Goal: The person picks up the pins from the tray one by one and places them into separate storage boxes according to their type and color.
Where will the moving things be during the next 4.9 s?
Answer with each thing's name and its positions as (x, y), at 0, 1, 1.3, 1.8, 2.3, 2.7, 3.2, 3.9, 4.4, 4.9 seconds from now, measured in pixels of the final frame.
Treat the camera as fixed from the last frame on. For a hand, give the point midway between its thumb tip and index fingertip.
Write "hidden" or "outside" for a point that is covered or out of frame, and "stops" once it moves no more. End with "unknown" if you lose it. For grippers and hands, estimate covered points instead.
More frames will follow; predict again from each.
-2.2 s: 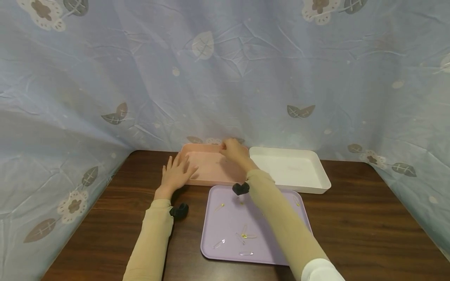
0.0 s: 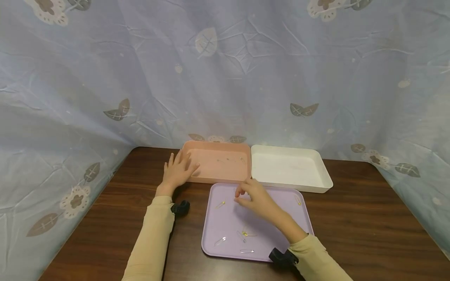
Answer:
silver safety pin: (220, 241) (220, 241) (220, 241) (219, 243) (220, 244) (222, 236) (227, 218) (227, 195) (226, 177) (223, 163)
right hand: (236, 199) (224, 235) (224, 240) (225, 241) (226, 241) (228, 233) (229, 217) (229, 191) (226, 176) (223, 160)

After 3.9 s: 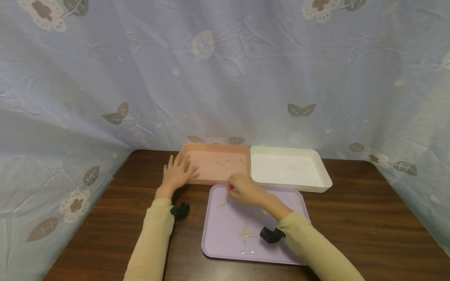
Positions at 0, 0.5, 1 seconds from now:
silver safety pin: (226, 196) (225, 178) (222, 164)
right hand: (228, 193) (225, 177) (222, 161)

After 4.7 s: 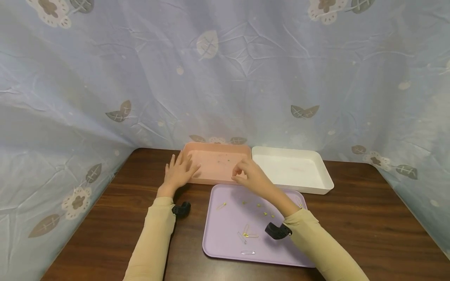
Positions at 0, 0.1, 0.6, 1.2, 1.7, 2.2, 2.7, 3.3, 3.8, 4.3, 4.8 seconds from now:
silver safety pin: (243, 238) (243, 238) (243, 238) (243, 238) (243, 238) (240, 238) (237, 235) (234, 227) (232, 209) (229, 191) (221, 173)
right hand: (233, 177) (234, 181) (240, 201) (239, 224) (239, 232) (241, 232) (243, 233) (241, 226) (240, 211) (235, 194) (226, 174)

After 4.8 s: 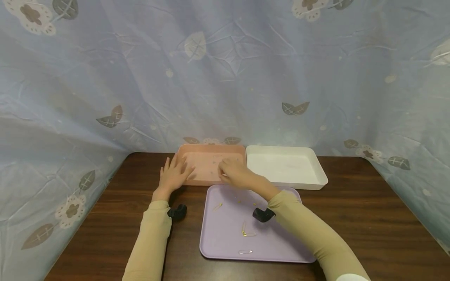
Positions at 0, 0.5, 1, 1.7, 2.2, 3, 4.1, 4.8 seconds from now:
silver safety pin: (215, 173) (208, 159) (205, 149) (201, 151) (200, 163) stops
right hand: (220, 175) (214, 160) (211, 151) (206, 149) (209, 151) (217, 160) (242, 196) (250, 220)

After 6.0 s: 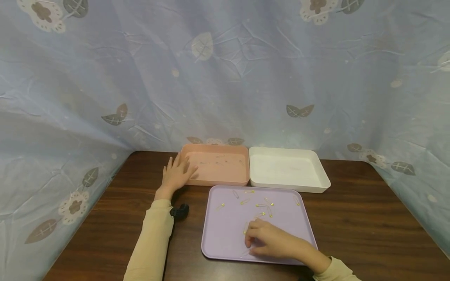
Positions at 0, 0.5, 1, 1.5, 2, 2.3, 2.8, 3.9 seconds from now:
silver safety pin: (247, 253) (245, 253) (246, 250) (246, 250) (243, 242) (240, 230) (235, 208) (222, 179)
right hand: (249, 249) (250, 250) (251, 245) (252, 246) (249, 239) (246, 228) (240, 209) (225, 179)

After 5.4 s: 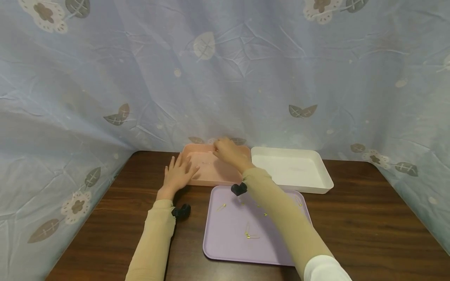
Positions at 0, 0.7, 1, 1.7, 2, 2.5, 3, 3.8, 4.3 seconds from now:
right hand: (214, 152) (210, 148) (212, 149) (219, 151) (224, 154) (232, 162) (238, 173) (238, 191) (239, 197)

